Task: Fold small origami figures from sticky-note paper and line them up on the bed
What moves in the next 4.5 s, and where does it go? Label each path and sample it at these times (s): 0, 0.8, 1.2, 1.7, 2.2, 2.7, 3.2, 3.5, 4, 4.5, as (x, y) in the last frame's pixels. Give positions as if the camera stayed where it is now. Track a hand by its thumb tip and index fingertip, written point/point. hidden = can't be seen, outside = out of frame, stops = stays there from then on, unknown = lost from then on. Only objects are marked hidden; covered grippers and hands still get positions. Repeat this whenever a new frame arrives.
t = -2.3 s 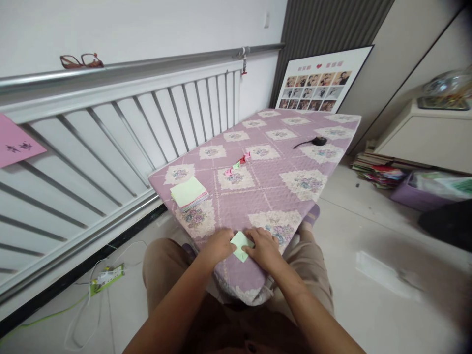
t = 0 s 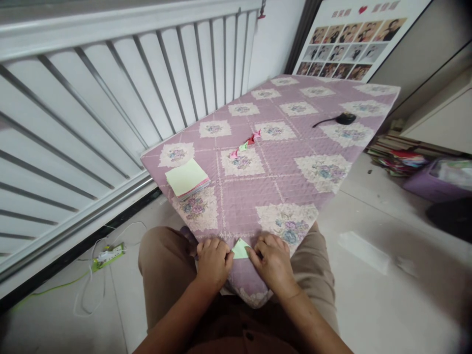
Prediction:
light green sticky note: (240, 250) (244, 249) (238, 245) (236, 251) (237, 248) (242, 249) (239, 250) (240, 249) (239, 247) (237, 238)
left hand: (230, 251)/(227, 254) (237, 260)/(243, 256) (232, 271)/(239, 258) (229, 269)/(234, 257) (238, 275)/(241, 258) (235, 271)/(243, 257) (235, 260)/(238, 251) (235, 257)/(239, 251) (234, 248)/(238, 249) (235, 251)/(242, 242)
right hand: (250, 246)/(257, 255) (254, 248)/(249, 243) (242, 274)/(236, 248) (241, 279)/(236, 249) (244, 280)/(241, 250) (256, 259)/(250, 253) (248, 256)/(241, 250) (246, 254)/(242, 252) (242, 248)/(244, 252) (248, 242)/(246, 248)

